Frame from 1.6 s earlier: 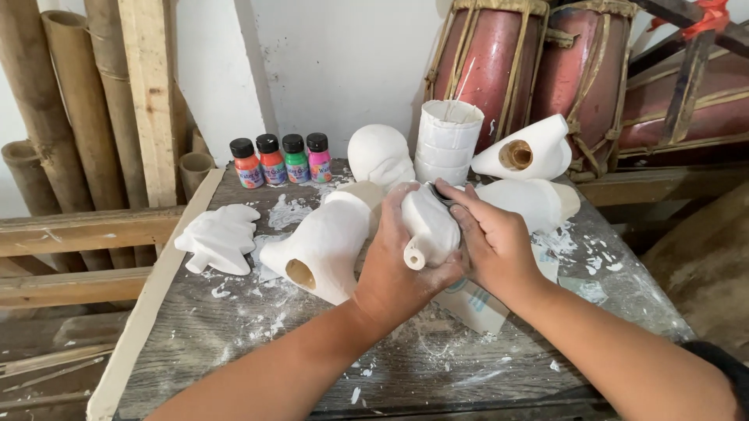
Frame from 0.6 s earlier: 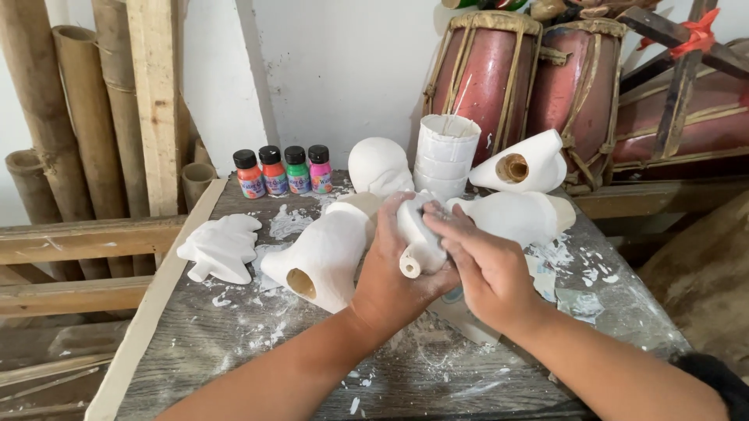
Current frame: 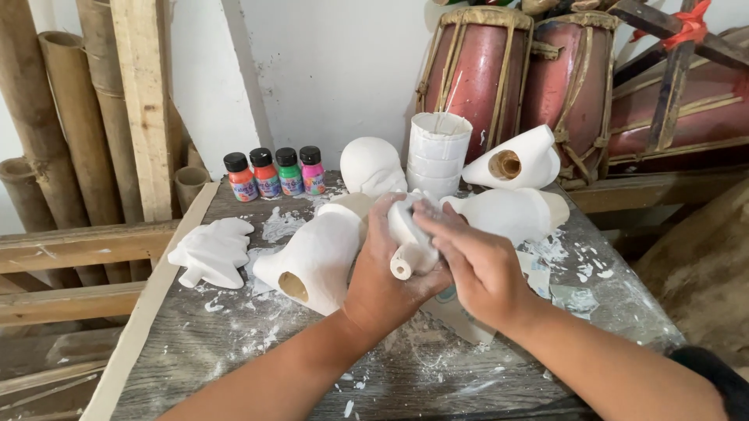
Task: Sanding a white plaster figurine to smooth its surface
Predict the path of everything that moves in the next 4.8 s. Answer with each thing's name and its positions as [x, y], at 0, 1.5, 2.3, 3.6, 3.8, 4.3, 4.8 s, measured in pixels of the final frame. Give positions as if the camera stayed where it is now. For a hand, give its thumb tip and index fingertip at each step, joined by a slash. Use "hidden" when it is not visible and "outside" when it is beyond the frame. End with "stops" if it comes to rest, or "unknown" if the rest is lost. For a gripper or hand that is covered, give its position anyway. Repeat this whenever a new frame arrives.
white plaster figurine with narrow neck peg: [411, 237] [419, 237] [417, 235] [432, 236] [417, 232] stops
small dark sandpaper piece: [425, 212] [428, 200] [425, 203] [452, 187] [425, 204] [438, 195] [450, 194]
left hand: [442, 264]/[398, 198] [441, 267]/[402, 196] [443, 263]/[398, 194] [466, 274]/[420, 198] [450, 250]/[397, 207] [437, 236]/[387, 204] [424, 233]/[384, 202]
right hand: [444, 233]/[412, 208] [444, 216]/[423, 195] [442, 217]/[418, 200] [469, 191]/[455, 174] [444, 216]/[423, 200] [455, 208]/[436, 193] [469, 208]/[449, 187]

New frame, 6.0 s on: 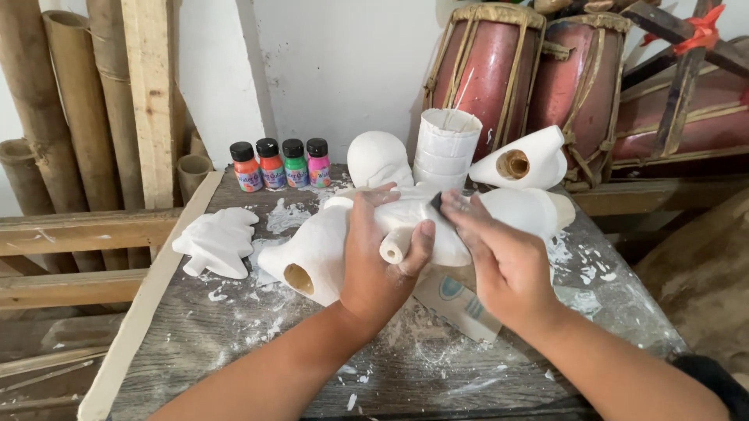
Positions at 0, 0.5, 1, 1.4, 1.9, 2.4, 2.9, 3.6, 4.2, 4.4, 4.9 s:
small dark sandpaper piece: [439, 203] [450, 193] [449, 195] [443, 201] [458, 192] [444, 205] [445, 199] [439, 207] [447, 194] [443, 206] [451, 193]
left hand: [422, 222]/[391, 199] [426, 227]/[393, 199] [433, 232]/[399, 201] [428, 228]/[394, 196] [433, 233]/[397, 201] [436, 236]/[398, 201] [437, 233]/[401, 200] [433, 233]/[397, 200] [437, 235]/[400, 203] stops
right hand: [465, 227]/[440, 207] [468, 217]/[448, 197] [471, 207]/[452, 192] [468, 223]/[445, 201] [472, 206]/[456, 185] [469, 231]/[446, 205] [472, 225]/[447, 204] [474, 223]/[449, 202] [470, 213]/[449, 194] [470, 228]/[444, 207] [470, 212]/[450, 194]

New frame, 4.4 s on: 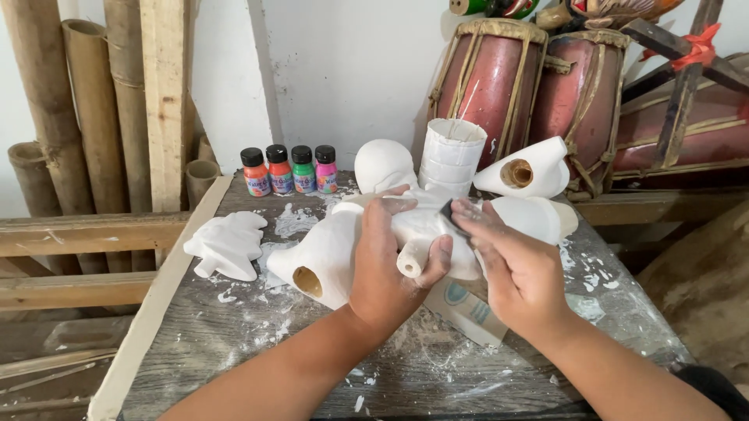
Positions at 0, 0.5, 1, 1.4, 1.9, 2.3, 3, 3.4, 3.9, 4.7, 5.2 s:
left hand: [445, 239]/[408, 205] [448, 241]/[412, 209] [445, 239]/[409, 209] [447, 241]/[412, 209] [447, 241]/[412, 209] [449, 241]/[412, 207] [448, 239]/[412, 208] [451, 241]/[417, 210] [458, 248]/[422, 213] stops
right hand: [477, 233]/[452, 213] [477, 218]/[457, 200] [477, 215]/[458, 199] [474, 236]/[449, 219] [478, 216]/[459, 201] [477, 228]/[453, 212] [476, 220]/[454, 207] [473, 221]/[453, 207] [474, 212]/[455, 201] [472, 224]/[450, 212] [473, 220]/[451, 210]

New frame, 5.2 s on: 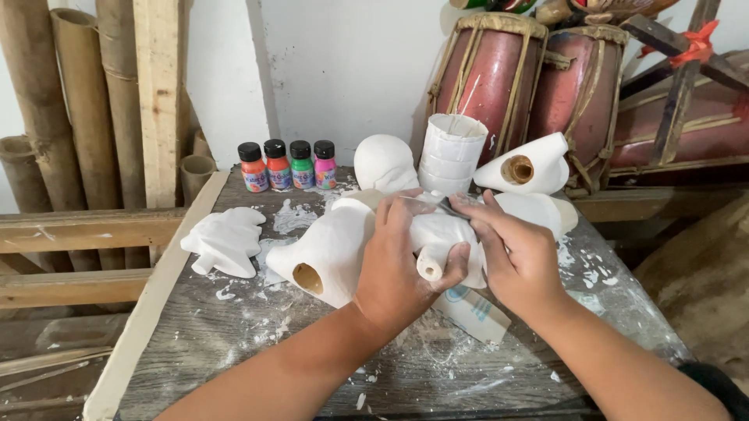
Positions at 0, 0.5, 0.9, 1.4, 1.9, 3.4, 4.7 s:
left hand: [465, 248]/[429, 212] [457, 242]/[421, 211] [461, 244]/[423, 208] [462, 244]/[424, 209] [463, 247]/[428, 211] [452, 238]/[416, 207] [455, 241]/[419, 207]

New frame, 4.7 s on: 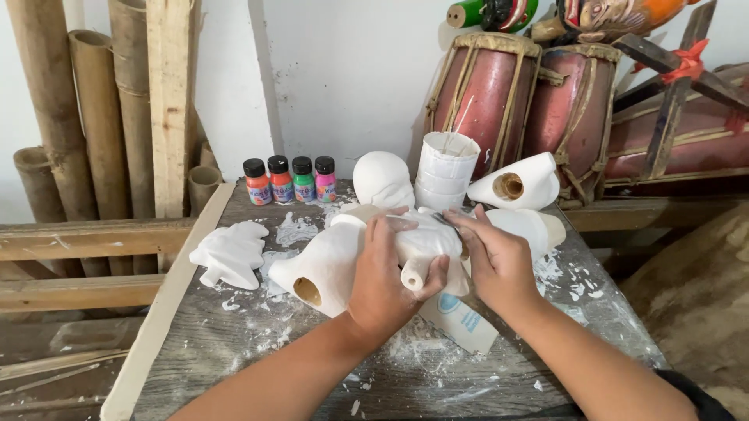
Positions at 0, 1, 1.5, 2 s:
small dark sandpaper piece: [442, 219] [431, 228] [426, 236] [429, 224]
left hand: [442, 260]/[409, 228] [448, 268]/[408, 191] stops
right hand: [465, 226]/[447, 219] [452, 235]/[434, 228] [451, 246]/[431, 235] [451, 242]/[435, 226]

